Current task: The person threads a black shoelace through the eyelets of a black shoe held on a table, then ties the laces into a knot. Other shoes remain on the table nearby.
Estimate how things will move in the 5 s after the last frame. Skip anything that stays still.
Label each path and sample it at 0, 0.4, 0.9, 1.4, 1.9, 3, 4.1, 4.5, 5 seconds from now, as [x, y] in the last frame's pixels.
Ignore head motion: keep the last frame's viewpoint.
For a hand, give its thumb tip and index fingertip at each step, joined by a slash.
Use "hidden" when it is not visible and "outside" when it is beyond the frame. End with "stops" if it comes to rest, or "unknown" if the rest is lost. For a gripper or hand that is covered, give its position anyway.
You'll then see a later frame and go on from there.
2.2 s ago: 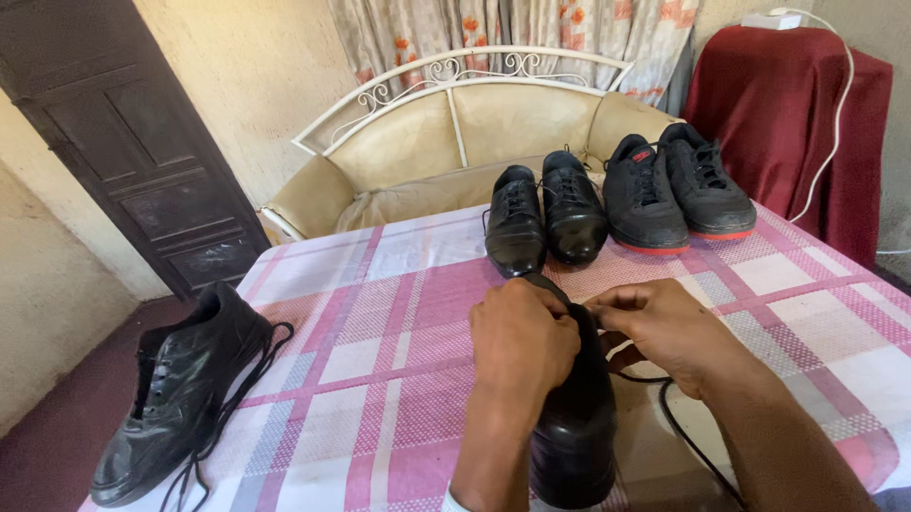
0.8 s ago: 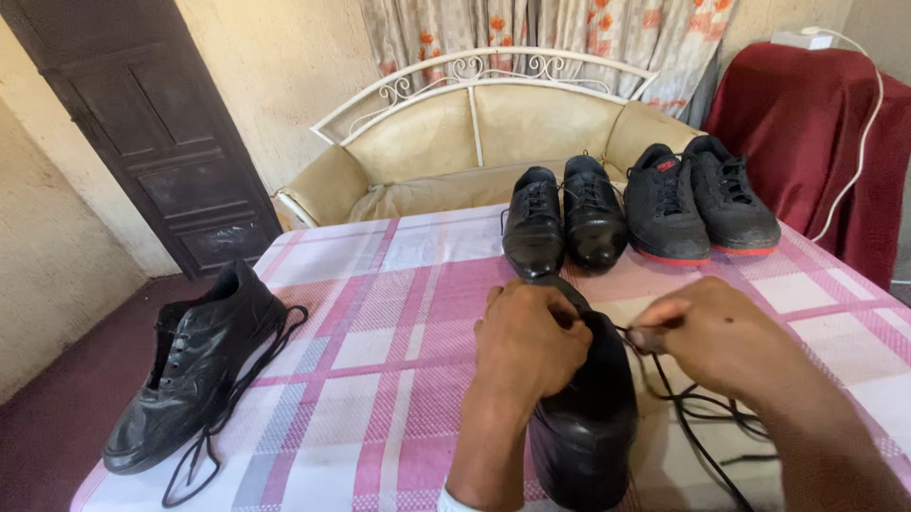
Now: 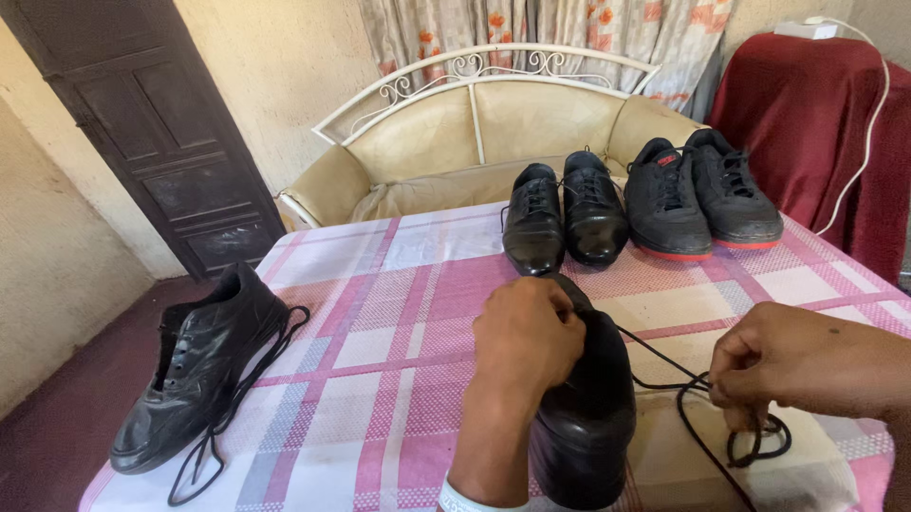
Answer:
black shoelace: [692, 385] [684, 414] [684, 417] [687, 395] [694, 374] [672, 361] [648, 366] [647, 376] [676, 419]
left hand: [567, 323]/[565, 309] [549, 313]/[548, 303] [548, 314]/[549, 302] [544, 309]/[543, 291] [599, 274]/[587, 246] [604, 270]/[609, 253] [574, 278]/[572, 266] [558, 340]/[552, 323] [545, 311]/[530, 318]
right hand: [715, 393]/[726, 403] [602, 341]/[602, 336] [630, 323]/[635, 356] [629, 315]/[626, 337] [724, 232]/[673, 212] [639, 277]/[628, 270] [578, 294]/[581, 296] [581, 293]/[582, 285] [565, 306]/[573, 294]

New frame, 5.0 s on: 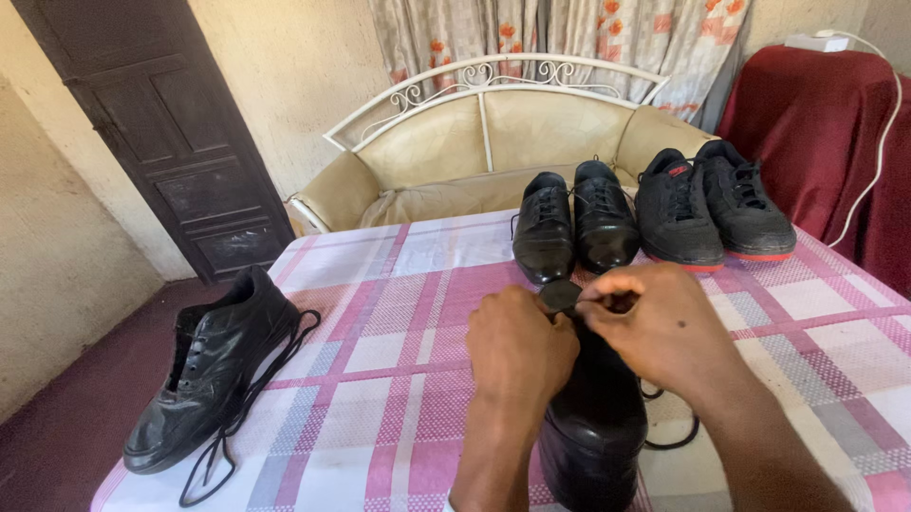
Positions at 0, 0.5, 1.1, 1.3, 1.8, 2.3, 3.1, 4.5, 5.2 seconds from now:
black shoelace: [689, 428] [726, 370] [727, 370] [729, 372] [691, 424] [691, 416] [623, 330] [611, 329] [420, 388]
left hand: [556, 317]/[541, 324] [547, 315]/[541, 324] [541, 320]/[545, 329] [502, 310]/[518, 307] [537, 329]/[541, 313] [398, 339]/[393, 329] [461, 315]/[474, 311] [572, 342]/[570, 319] [542, 318]/[526, 318]
right hand: [577, 312]/[585, 300] [563, 327]/[570, 319] [565, 330]/[571, 322] [566, 332]/[576, 310] [597, 304]/[625, 299] [618, 323]/[641, 338] [664, 339]/[655, 312] [598, 360]/[600, 342] [590, 331]/[585, 306]

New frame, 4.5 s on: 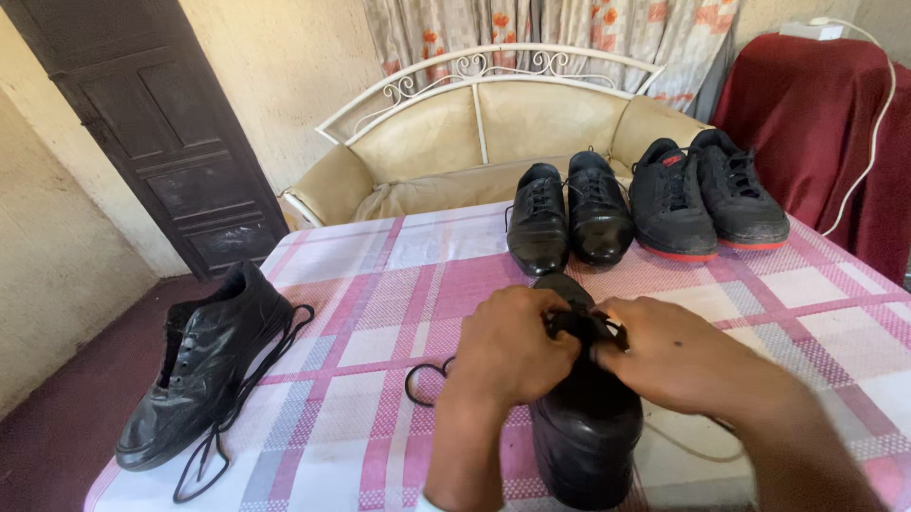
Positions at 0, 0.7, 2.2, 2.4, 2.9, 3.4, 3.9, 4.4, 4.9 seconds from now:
black shoelace: [605, 324] [414, 385] [583, 300] [532, 287] [555, 282] [553, 286] [525, 285] [575, 312] [588, 315]
left hand: [566, 338]/[564, 315] [536, 314]/[520, 314] [487, 287]/[498, 283] [489, 277]/[499, 272] [452, 288]/[463, 285] [494, 287]/[504, 284] [465, 246]/[469, 244] [350, 227]/[356, 217] [554, 310]/[574, 305]
right hand: [593, 355]/[595, 337] [584, 326]/[580, 302] [597, 275]/[585, 265] [570, 285]/[569, 243] [623, 283]/[617, 281] [571, 289]/[560, 277] [562, 304]/[555, 292] [607, 309]/[615, 306] [590, 345]/[615, 342]

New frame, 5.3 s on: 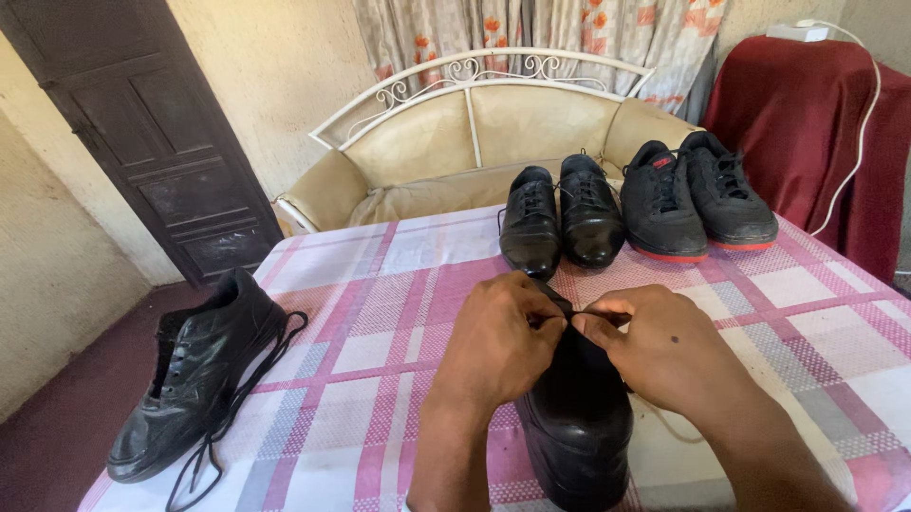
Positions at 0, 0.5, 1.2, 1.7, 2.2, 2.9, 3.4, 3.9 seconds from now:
black leather shoe: [574, 400] [575, 403] [582, 402] [591, 405] [593, 405] [583, 399] [593, 401] [593, 402]
black shoelace: [576, 314] [645, 378] [668, 385] [673, 385] [673, 385] [614, 324] [645, 363] [644, 365]
left hand: [559, 320]/[558, 315] [570, 329]/[564, 325] [578, 321]/[570, 319] [587, 323]/[582, 321] [573, 329]/[581, 325] [552, 333]/[555, 336] [573, 329]/[569, 336] [576, 330]/[572, 330]
right hand: [571, 327]/[590, 322] [590, 319]/[591, 329] [597, 313]/[594, 327] [610, 313]/[603, 325] [605, 317]/[597, 334] [585, 333]/[598, 326] [596, 320]/[596, 329] [595, 320]/[590, 329]

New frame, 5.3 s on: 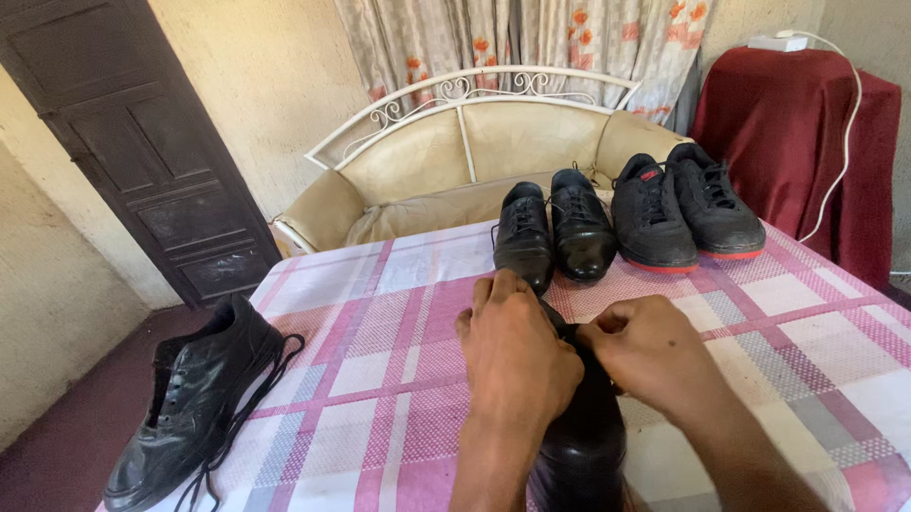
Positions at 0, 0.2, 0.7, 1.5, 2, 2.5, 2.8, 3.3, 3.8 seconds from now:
black shoelace: [615, 387] [577, 334] [641, 387] [640, 386] stops
left hand: [554, 348]/[530, 303] [559, 351]/[537, 313] [560, 341]/[564, 342] [569, 333]/[563, 332] [553, 323]/[545, 313] [564, 323]/[561, 319] [553, 334]/[554, 334] [561, 332]/[546, 334] [555, 328]/[554, 327]

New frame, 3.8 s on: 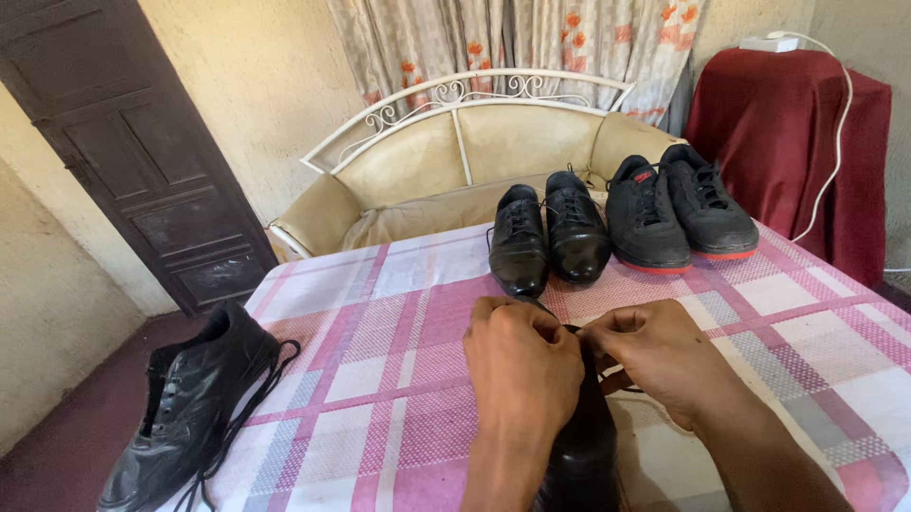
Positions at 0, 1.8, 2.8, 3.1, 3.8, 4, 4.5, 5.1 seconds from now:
black leather shoe: [588, 422] [571, 416] [570, 416] [574, 417] [573, 417] [569, 427] stops
black shoelace: [632, 390] [681, 381] [682, 391] [685, 402] [681, 394] [687, 389] [663, 406] [638, 433]
left hand: [554, 331]/[553, 330] [535, 341]/[542, 325] [525, 337]/[531, 323] [524, 331]/[534, 327] [529, 335]/[541, 331] [561, 315]/[571, 287] [606, 310]/[610, 313] [556, 309]/[567, 288]
right hand: [583, 331]/[579, 349] [893, 282]/[877, 260] [673, 346]/[687, 365] [749, 412]/[763, 430] [642, 327]/[640, 343] [680, 273]/[653, 264] [626, 276]/[601, 251] [592, 325]/[579, 297]

